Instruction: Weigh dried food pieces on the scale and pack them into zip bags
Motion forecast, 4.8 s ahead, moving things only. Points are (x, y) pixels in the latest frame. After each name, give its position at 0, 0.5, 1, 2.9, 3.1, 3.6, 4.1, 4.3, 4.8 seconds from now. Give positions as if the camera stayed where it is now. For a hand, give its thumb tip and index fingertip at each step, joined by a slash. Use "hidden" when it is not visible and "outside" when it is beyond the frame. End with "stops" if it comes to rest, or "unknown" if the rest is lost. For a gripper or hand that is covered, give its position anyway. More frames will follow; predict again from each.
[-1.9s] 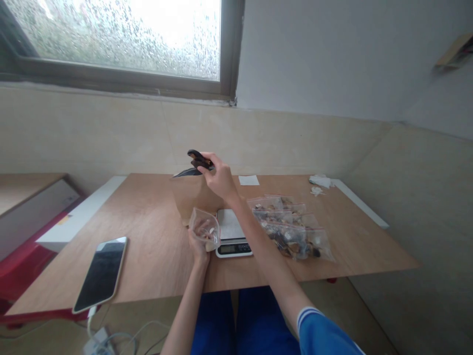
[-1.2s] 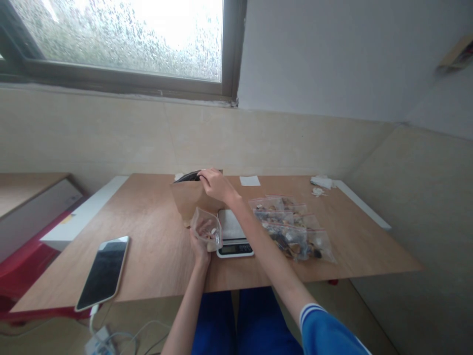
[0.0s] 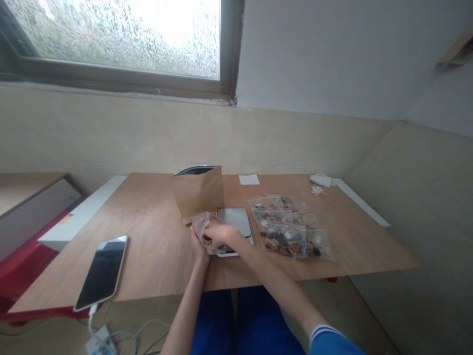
brown kraft paper pouch: (200, 193) (200, 193) (200, 193) (200, 193) (200, 193) (200, 193) (200, 193) (195, 196) (192, 201)
small bunch of dried food pieces: hidden hidden hidden (208, 220) (204, 193) (193, 155) (193, 166) (193, 170) hidden
right hand: (212, 252)/(208, 243) (210, 247)/(208, 247) (206, 235)/(203, 238) (204, 225)/(203, 225) (197, 197)/(197, 197) (189, 157)/(188, 157) (189, 168)/(189, 169) (188, 173)/(188, 174) (189, 185)/(191, 189)

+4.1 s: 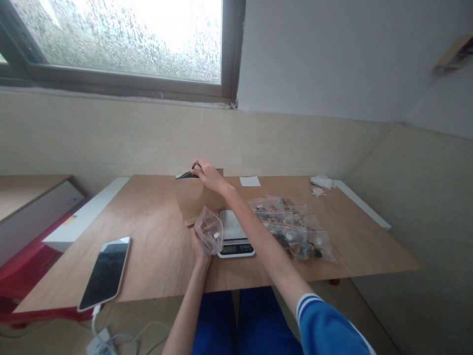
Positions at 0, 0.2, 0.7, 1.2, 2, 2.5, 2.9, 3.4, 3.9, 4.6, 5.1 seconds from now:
brown kraft paper pouch: (199, 197) (198, 197) (194, 202) (193, 205) (199, 194) stops
right hand: (191, 170)/(191, 171) (190, 175)/(191, 176) (191, 186)/(193, 190) (200, 194)/(195, 201) (205, 242)/(202, 239) (206, 241)/(205, 240) (208, 241)/(207, 244) (210, 239)/(208, 240) (209, 240)/(205, 244) (191, 174)/(190, 176) (196, 172)/(195, 173)

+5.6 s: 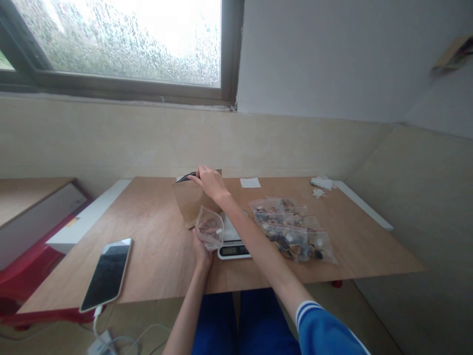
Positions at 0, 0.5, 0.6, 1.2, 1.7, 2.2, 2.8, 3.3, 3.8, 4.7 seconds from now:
clear plastic zip bag: (210, 229) (215, 242) (218, 240) (208, 238) (202, 244) (199, 244) stops
zip bag of dried food: (287, 244) (287, 244) (287, 244) (287, 244) (286, 243) (279, 231) (229, 235) (232, 249) (230, 247) (230, 244)
left hand: (196, 226)/(208, 220) (202, 227)/(208, 226) (207, 229)/(209, 229) (197, 230)/(194, 223) (201, 235)/(198, 223) (209, 243)/(210, 231) (229, 230)/(228, 239) (231, 234)/(231, 244) (229, 231)/(225, 246) (226, 232)/(226, 243)
right hand: (188, 175)/(197, 174) (215, 214)/(214, 217) (221, 211)/(218, 216) (215, 255)/(216, 252) (285, 229)/(283, 222) (289, 227)/(285, 229) (230, 231)/(223, 239) (229, 239)/(227, 249) (227, 235)/(223, 246) (226, 232)/(226, 240)

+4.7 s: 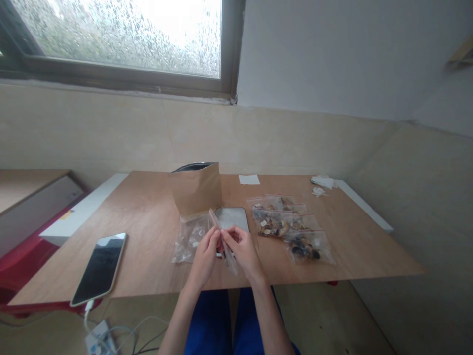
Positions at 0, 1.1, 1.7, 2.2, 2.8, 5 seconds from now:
zip bag of dried food: (222, 244) (222, 232) (209, 233) (208, 231) (199, 229) hidden
left hand: (221, 229)/(221, 241) (197, 230)/(198, 245) (194, 228)/(208, 222) (197, 227)/(202, 220) (189, 224)/(197, 221) unknown
right hand: (221, 229)/(221, 237) (244, 218)/(245, 225) (213, 229)/(204, 223) (199, 232)/(194, 223) (200, 221)/(196, 219) (206, 221)/(197, 224)

